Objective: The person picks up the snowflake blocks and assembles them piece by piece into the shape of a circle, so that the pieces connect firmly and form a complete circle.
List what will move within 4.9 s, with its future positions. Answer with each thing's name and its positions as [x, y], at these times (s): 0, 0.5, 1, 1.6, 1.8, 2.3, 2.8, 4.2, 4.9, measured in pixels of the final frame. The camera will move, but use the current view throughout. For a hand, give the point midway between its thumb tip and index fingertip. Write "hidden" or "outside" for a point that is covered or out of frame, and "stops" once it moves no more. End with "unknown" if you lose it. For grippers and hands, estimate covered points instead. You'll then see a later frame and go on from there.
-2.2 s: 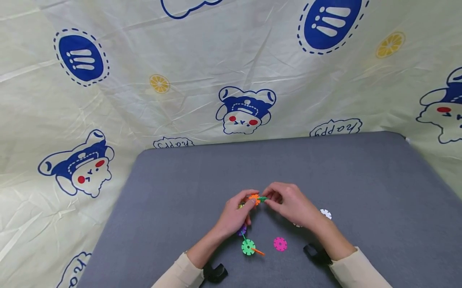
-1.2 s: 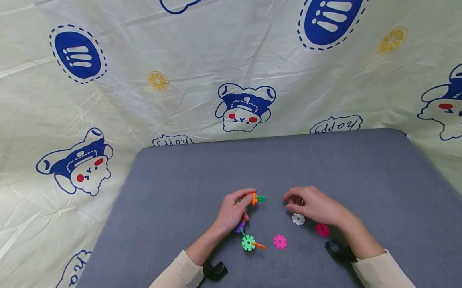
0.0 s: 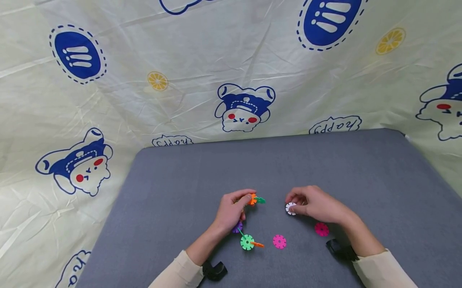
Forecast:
multicolored snowflake block chain: [240, 227] [240, 228] [240, 228] [241, 229] [241, 229] [242, 231] [244, 232] [248, 237] [249, 237]
white snowflake block: [291, 208] [283, 206] [276, 205] [272, 206] [273, 207] [272, 207] [273, 207] [264, 201] [259, 198]
right hand: [295, 207] [288, 203] [282, 201] [278, 202] [278, 202] [278, 202] [278, 203] [286, 200] [303, 201]

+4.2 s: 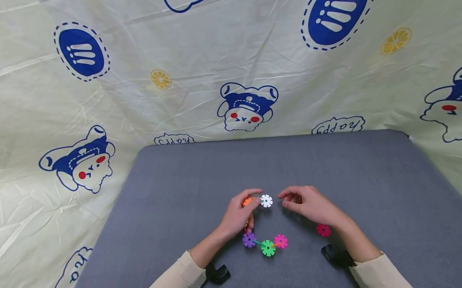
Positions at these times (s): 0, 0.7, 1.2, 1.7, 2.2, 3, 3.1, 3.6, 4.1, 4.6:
white snowflake block: hidden [305, 205] [306, 207] [288, 201] [277, 203] [273, 203] [272, 203] [272, 201] [270, 202] [266, 201]
right hand: [288, 200] [305, 201] [308, 205] [294, 203] [284, 203] [281, 204] [281, 204] [279, 203] [277, 203] [280, 208]

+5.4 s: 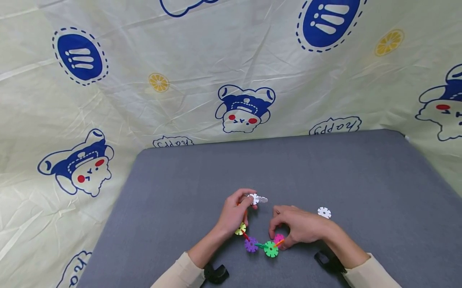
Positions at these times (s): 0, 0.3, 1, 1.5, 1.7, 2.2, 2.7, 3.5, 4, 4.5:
pink snowflake block: [279, 240] [282, 236] [275, 210] [273, 203] [273, 203] [271, 204] [270, 205] stops
right hand: [282, 242] [285, 237] [281, 207] [279, 200] [279, 199] [277, 200] [276, 202] stops

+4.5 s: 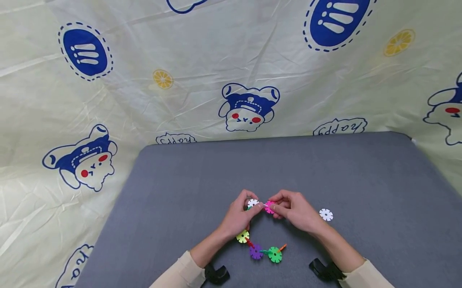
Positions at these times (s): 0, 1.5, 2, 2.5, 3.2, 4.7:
white snowflake block: [326, 214] [325, 213] [324, 211] [320, 212] [286, 203] [278, 203]
right hand: [276, 204] [324, 210] [326, 209] [324, 211] [294, 204] [283, 204]

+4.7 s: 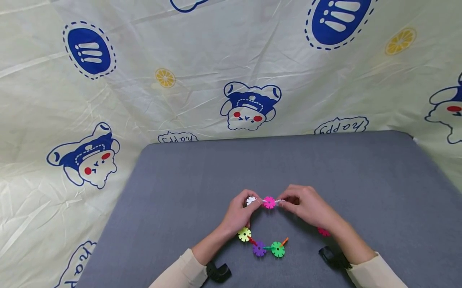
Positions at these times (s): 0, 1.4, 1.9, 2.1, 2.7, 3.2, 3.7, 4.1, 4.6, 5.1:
pink snowflake block: [269, 202] [267, 198] [267, 198] [266, 198] [266, 198] [262, 199] stops
white snowflake block: [279, 201] [277, 201] [276, 201] [275, 200] [275, 199] [272, 202] stops
pink snowflake block: [323, 231] [323, 231] [323, 231] [323, 231] [323, 231] [323, 231] [323, 231] [323, 231] [324, 230] [305, 216]
right hand: [285, 202] [284, 203] [283, 203] [282, 203] [280, 203] [281, 203] [293, 203] [312, 216] [330, 228] [311, 211]

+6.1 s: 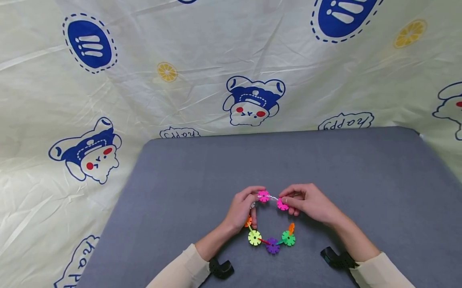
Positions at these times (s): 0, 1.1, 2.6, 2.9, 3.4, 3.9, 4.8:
pink snowflake block: [283, 204] [280, 203] [277, 196] [278, 199] [280, 201] [279, 203] [276, 198]
right hand: [287, 198] [284, 197] [285, 200] [285, 202] [286, 205] [286, 201] [292, 207]

